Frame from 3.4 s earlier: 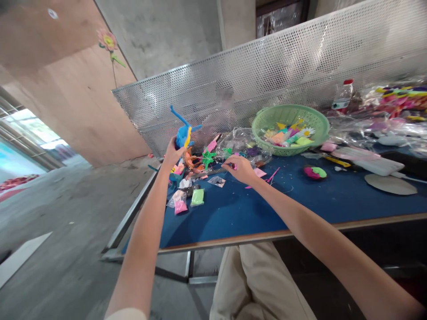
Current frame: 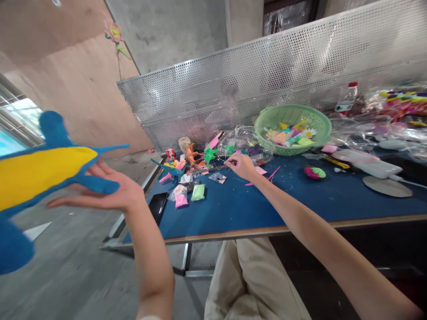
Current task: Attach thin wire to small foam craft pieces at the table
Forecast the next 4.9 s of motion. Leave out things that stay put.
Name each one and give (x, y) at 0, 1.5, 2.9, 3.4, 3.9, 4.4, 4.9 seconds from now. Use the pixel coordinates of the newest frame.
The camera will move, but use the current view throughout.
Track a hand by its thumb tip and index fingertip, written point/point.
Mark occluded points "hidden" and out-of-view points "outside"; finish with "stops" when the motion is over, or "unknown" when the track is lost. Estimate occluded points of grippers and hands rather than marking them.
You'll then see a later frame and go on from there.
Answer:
left hand: (78, 173)/(39, 173) (221, 164)/(222, 163) (221, 161)/(221, 158) (221, 162)/(223, 158) (223, 163)/(223, 158) (224, 162)/(222, 164) (227, 166)/(227, 171)

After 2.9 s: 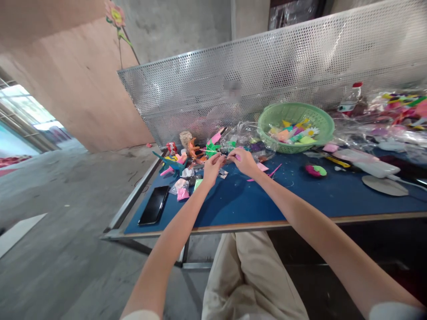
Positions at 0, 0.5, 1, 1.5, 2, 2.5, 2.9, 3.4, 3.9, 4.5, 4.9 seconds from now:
left hand: (224, 156)/(224, 153) (224, 156)/(226, 153) (226, 157)/(226, 153) (227, 157)/(224, 158) (230, 161)/(229, 165) (229, 165)/(228, 169) (228, 155)/(230, 163) (229, 158)/(227, 164) stops

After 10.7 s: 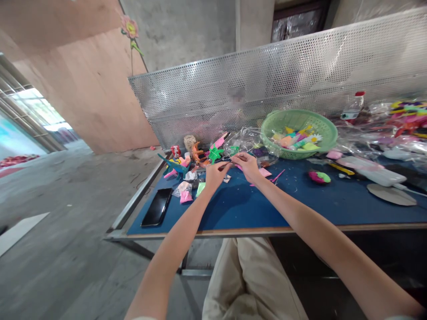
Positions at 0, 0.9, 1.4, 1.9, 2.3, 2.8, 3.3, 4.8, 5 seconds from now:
left hand: (230, 163)/(231, 164) (225, 163)/(225, 162) (223, 165)/(220, 158) (221, 160)/(223, 159) (222, 160)/(223, 160) (224, 158)/(223, 158) (225, 159)/(225, 159) stops
right hand: (232, 158)/(235, 157) (227, 168)/(227, 169) (228, 165)/(230, 164) (229, 165)/(228, 167) (228, 165)/(227, 167) stops

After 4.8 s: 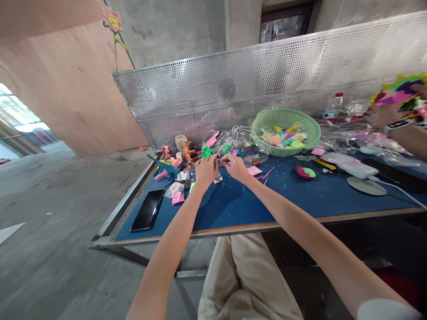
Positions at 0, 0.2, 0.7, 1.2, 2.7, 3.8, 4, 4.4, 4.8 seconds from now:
left hand: (218, 161)/(219, 157) (218, 160)/(219, 160) (219, 160)/(221, 159) (219, 160)/(221, 160) (219, 160)/(221, 158) (227, 162)/(225, 168) (227, 164)/(227, 168) (225, 161)/(223, 163) (224, 159)/(223, 159)
right hand: (222, 162)/(220, 163) (222, 161)/(220, 163) (221, 161)/(220, 162) (220, 160)/(222, 161) (222, 160)/(225, 159) (225, 156)/(228, 156) (226, 155)/(229, 155) (226, 156)/(230, 155) (224, 158)/(227, 157)

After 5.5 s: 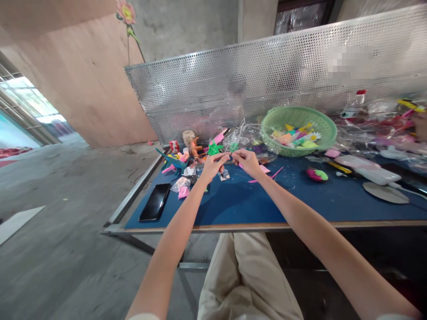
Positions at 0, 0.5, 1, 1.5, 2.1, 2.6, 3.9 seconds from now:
right hand: (232, 155)/(231, 158) (230, 157)/(230, 162) (401, 132)/(369, 140) (251, 141)/(252, 150) (229, 158)/(228, 160) (227, 161)/(226, 160) (231, 157)/(228, 157)

